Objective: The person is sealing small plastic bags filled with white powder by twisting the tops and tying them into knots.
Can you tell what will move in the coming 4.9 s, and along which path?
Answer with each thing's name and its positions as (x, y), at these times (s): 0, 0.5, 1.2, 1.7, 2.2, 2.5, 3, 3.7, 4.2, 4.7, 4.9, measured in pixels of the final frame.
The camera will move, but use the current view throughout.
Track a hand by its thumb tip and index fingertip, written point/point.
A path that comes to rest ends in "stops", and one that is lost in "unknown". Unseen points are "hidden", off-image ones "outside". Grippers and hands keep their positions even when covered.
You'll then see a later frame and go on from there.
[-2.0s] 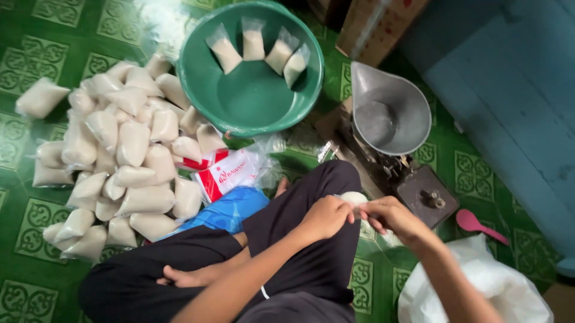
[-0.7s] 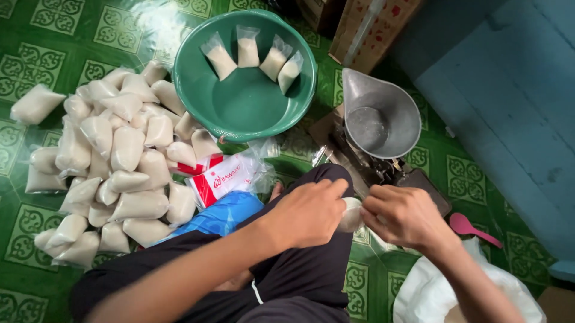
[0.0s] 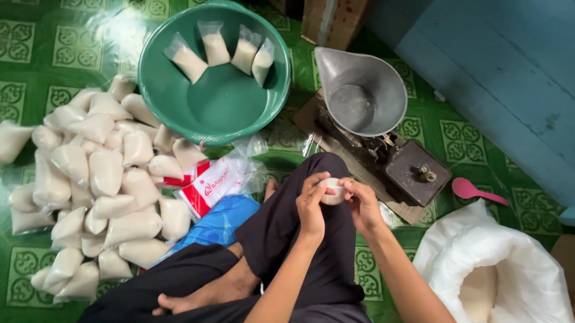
left hand: (323, 183)/(332, 190) (339, 188)/(344, 188) (339, 187)/(336, 186) (339, 188)/(330, 173) (333, 185)/(331, 172) (329, 187)/(327, 184) (339, 192)/(334, 185) (320, 187)/(315, 193) (331, 193)/(331, 204) (330, 195)/(330, 213) (326, 192)/(325, 205)
right hand: (349, 182)/(343, 193) (353, 183)/(342, 185) (345, 185)/(348, 180) (338, 189)/(337, 180) (346, 186)/(338, 191) (339, 190)/(336, 192) (336, 189)/(339, 191) (342, 185)/(342, 189) (340, 190)/(341, 195) (343, 185)/(347, 190) (339, 189)/(348, 193)

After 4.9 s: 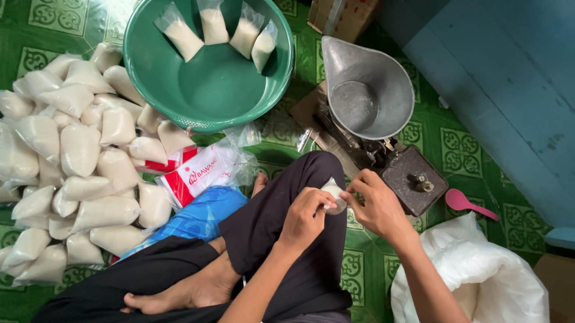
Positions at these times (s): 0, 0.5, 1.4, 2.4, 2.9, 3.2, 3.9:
left hand: (331, 195)/(329, 209) (333, 194)/(328, 192) (330, 193)/(322, 171) (329, 197)/(334, 190) (326, 196)/(322, 197) (318, 187)/(316, 189) (293, 186)/(292, 186)
right hand: (343, 193)/(352, 197) (336, 192)/(336, 182) (334, 189)/(334, 192) (331, 199)/(334, 199) (336, 194)/(334, 197) (333, 194)/(333, 200) (307, 212)/(332, 180)

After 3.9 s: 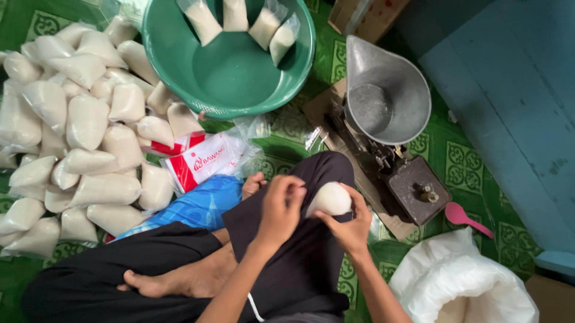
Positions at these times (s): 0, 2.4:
left hand: (304, 188)/(302, 187) (233, 208)/(230, 204)
right hand: (312, 215)/(340, 186) (214, 229)/(210, 212)

